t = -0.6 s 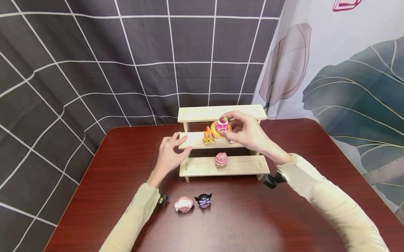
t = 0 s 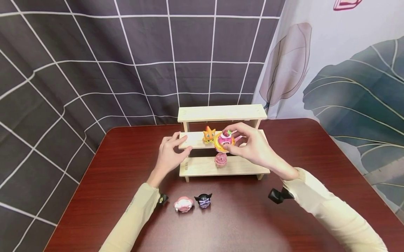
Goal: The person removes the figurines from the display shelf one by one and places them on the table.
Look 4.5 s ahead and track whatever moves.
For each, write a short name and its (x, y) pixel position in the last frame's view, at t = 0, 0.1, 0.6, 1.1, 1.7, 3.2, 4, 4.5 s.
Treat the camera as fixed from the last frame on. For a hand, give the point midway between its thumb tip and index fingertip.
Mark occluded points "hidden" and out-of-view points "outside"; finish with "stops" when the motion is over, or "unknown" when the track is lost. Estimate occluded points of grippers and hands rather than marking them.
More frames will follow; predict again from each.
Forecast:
pink and orange strawberry tart figurine: (225, 141) (225, 143) (228, 153) (228, 164) (228, 178) (221, 195) stops
right hand: (227, 140) (228, 143) (231, 154) (232, 165) (231, 179) (224, 196) stops

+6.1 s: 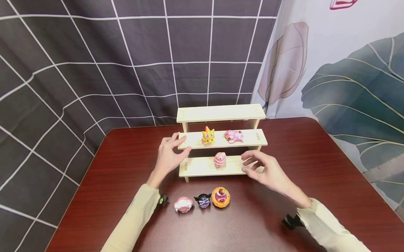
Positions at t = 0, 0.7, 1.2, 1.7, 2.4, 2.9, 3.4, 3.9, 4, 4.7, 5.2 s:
bright pink lying bear figurine: (234, 136) (234, 136) (234, 136) (233, 136) (234, 136) (234, 136) (235, 137) (239, 141) (240, 142) (244, 154) (246, 163)
right hand: (245, 165) (248, 137) (243, 135) (238, 135) (237, 136) (237, 136) (239, 137) (243, 141) (244, 142) (247, 156) (250, 164)

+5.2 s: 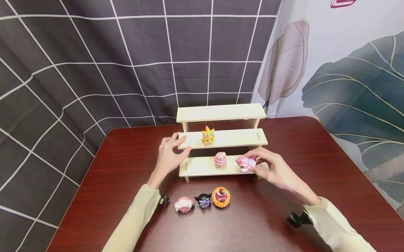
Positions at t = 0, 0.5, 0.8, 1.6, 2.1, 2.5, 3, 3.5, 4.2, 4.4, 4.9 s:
bright pink lying bear figurine: (246, 163) (247, 174) (246, 181) (244, 190) (243, 194) stops
right hand: (251, 164) (249, 176) (249, 182) (247, 192) (246, 194) (246, 195) (245, 196) (246, 196) (247, 190) (246, 183) (237, 152)

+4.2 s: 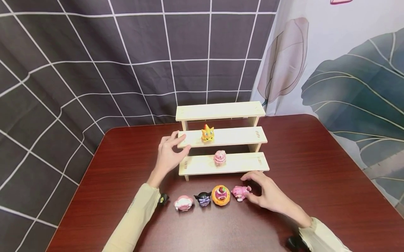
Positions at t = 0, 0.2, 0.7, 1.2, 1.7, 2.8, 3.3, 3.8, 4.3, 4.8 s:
orange dragon figurine with red tail tip: (208, 134) (208, 134) (208, 134) (208, 134) (208, 134) (208, 134) (208, 133) (215, 134) (225, 138) (235, 144)
right hand: (247, 188) (246, 181) (236, 150) (223, 136) (216, 133) (209, 134) (210, 134) (217, 135) (228, 139) (238, 147)

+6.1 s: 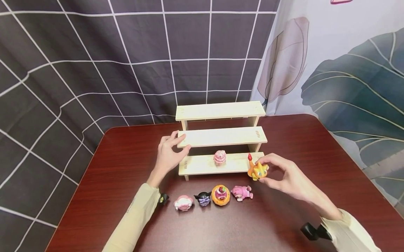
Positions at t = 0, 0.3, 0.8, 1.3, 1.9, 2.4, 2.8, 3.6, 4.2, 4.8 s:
orange dragon figurine with red tail tip: (258, 170) (261, 177) (263, 185) (264, 189) (264, 189) (262, 191) stops
right hand: (262, 174) (265, 181) (268, 189) (268, 193) (268, 194) (266, 194) (265, 196) (265, 196) (254, 172) (233, 157)

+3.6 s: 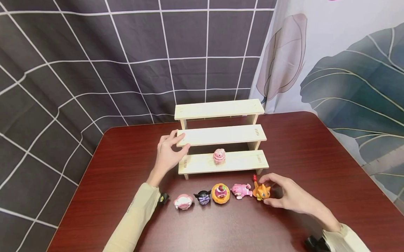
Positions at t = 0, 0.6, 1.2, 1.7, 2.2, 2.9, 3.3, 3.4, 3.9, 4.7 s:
small pale pink round figurine: (219, 156) (219, 156) (219, 156) (219, 156) (219, 155) (222, 155) (229, 156) (231, 156) (243, 159) (262, 165)
right hand: (265, 194) (254, 170) (233, 155) (224, 156) (221, 157) (224, 156) (231, 157) (233, 157) (245, 160) (264, 165)

